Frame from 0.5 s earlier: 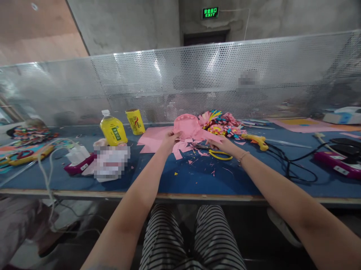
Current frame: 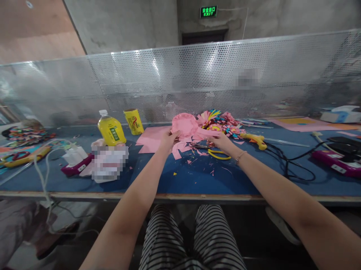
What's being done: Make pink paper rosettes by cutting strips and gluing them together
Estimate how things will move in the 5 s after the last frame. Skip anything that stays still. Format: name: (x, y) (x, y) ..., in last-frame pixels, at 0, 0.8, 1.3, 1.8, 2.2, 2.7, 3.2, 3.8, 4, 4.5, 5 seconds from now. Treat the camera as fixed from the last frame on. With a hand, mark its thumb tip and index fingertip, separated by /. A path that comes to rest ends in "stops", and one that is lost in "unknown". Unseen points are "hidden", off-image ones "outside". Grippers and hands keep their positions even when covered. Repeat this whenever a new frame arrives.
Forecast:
pink paper rosette with ribbon tails: (187, 127) (188, 126) (185, 126) (174, 118) (176, 117) (194, 139) (196, 156) stops
left hand: (182, 131)/(179, 130) (183, 131)/(180, 131) (181, 130)/(177, 130) (171, 124)/(166, 124) (171, 125)/(168, 125) (183, 140)/(185, 137) (182, 151)/(190, 153) (191, 153)/(200, 154) (191, 153)/(200, 155) (191, 155)/(199, 157) (183, 154)/(193, 152)
right hand: (205, 138)/(204, 138) (200, 146)/(203, 145) (201, 148)/(203, 146) (211, 144)/(208, 144) (222, 129)/(220, 124) (215, 133)/(210, 133) (209, 149)/(199, 151) (206, 151)/(199, 155) (206, 152)/(199, 155) (205, 154)/(199, 157) (212, 159)/(199, 153)

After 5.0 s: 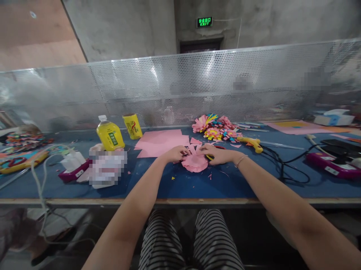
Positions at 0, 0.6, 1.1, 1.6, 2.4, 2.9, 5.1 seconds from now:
pink paper rosette with ribbon tails: (195, 161) (189, 144) (179, 139) (179, 154) stops
scissors with yellow and red handles: (210, 155) (210, 155) (210, 155) (210, 155) (210, 155) (208, 153) (204, 142)
left hand: (181, 158)/(191, 156) (180, 135)/(184, 141) (177, 138)/(175, 139) (174, 150)/(172, 149) unknown
right hand: (209, 163)/(197, 157) (200, 141)/(202, 145) (200, 141)/(193, 150) (208, 146)/(210, 150) (215, 154)/(211, 154) (213, 156)/(214, 153) (204, 146)/(209, 140)

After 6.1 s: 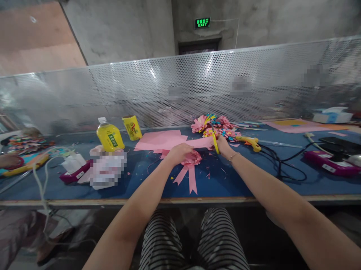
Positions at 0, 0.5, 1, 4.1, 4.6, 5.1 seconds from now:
scissors with yellow and red handles: (215, 140) (226, 131) (220, 138) (207, 143) (204, 150) (205, 149)
pink paper sheet with a cut-out corner: (195, 143) (187, 118) (180, 120) (166, 128) (178, 125) (180, 142)
left hand: (189, 155)/(195, 155) (182, 143)/(181, 139) (189, 139)/(190, 140) (168, 137)/(167, 139) (178, 134)/(178, 136) (176, 139)/(173, 145)
right hand: (209, 142)/(214, 138) (213, 134)/(222, 134) (205, 137)/(211, 139) (207, 139)/(202, 149) (204, 141)/(203, 159) (206, 140)/(204, 158)

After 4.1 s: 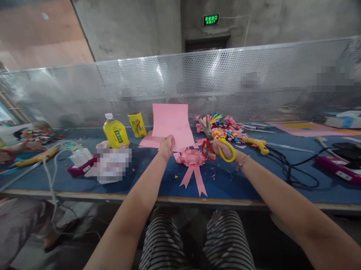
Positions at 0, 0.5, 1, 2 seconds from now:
scissors with yellow and red handles: (214, 143) (210, 150) stops
pink paper sheet with a cut-out corner: (172, 126) (185, 124) (186, 140) (184, 144)
left hand: (173, 135)/(172, 137) (184, 132)/(184, 135) (182, 138)/(178, 144) (175, 137)/(175, 135)
right hand: (213, 139)/(208, 148) (211, 140)/(209, 159) stops

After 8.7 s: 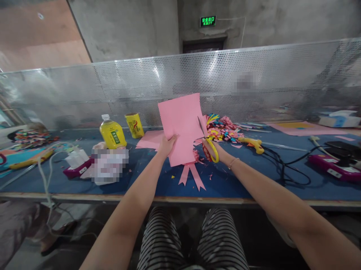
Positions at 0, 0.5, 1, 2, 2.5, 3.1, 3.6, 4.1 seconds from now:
pink paper sheet with a cut-out corner: (182, 127) (184, 130) (184, 130) (188, 132) (189, 134) (190, 136) stops
left hand: (178, 134)/(177, 133) (179, 136)/(180, 134) (180, 136)/(180, 135) (183, 138)/(183, 137) (184, 139)/(183, 139) (185, 141)/(183, 142) stops

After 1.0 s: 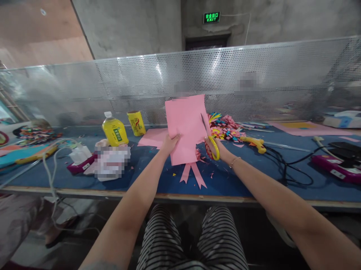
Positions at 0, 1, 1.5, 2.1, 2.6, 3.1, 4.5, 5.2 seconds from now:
scissors with yellow and red handles: (210, 140) (211, 140) (212, 140) (212, 139) (216, 137) (214, 138) (219, 135) (222, 136)
pink paper sheet with a cut-out corner: (186, 128) (190, 131) (191, 132) (192, 134) (194, 136) (193, 136) (195, 138) (196, 139)
left hand: (182, 134)/(182, 133) (184, 136)/(184, 135) (186, 138)/(184, 137) (187, 139)/(184, 140) (188, 141)/(186, 142) (188, 142)/(185, 142) (188, 147)/(187, 144) (190, 147)/(187, 145)

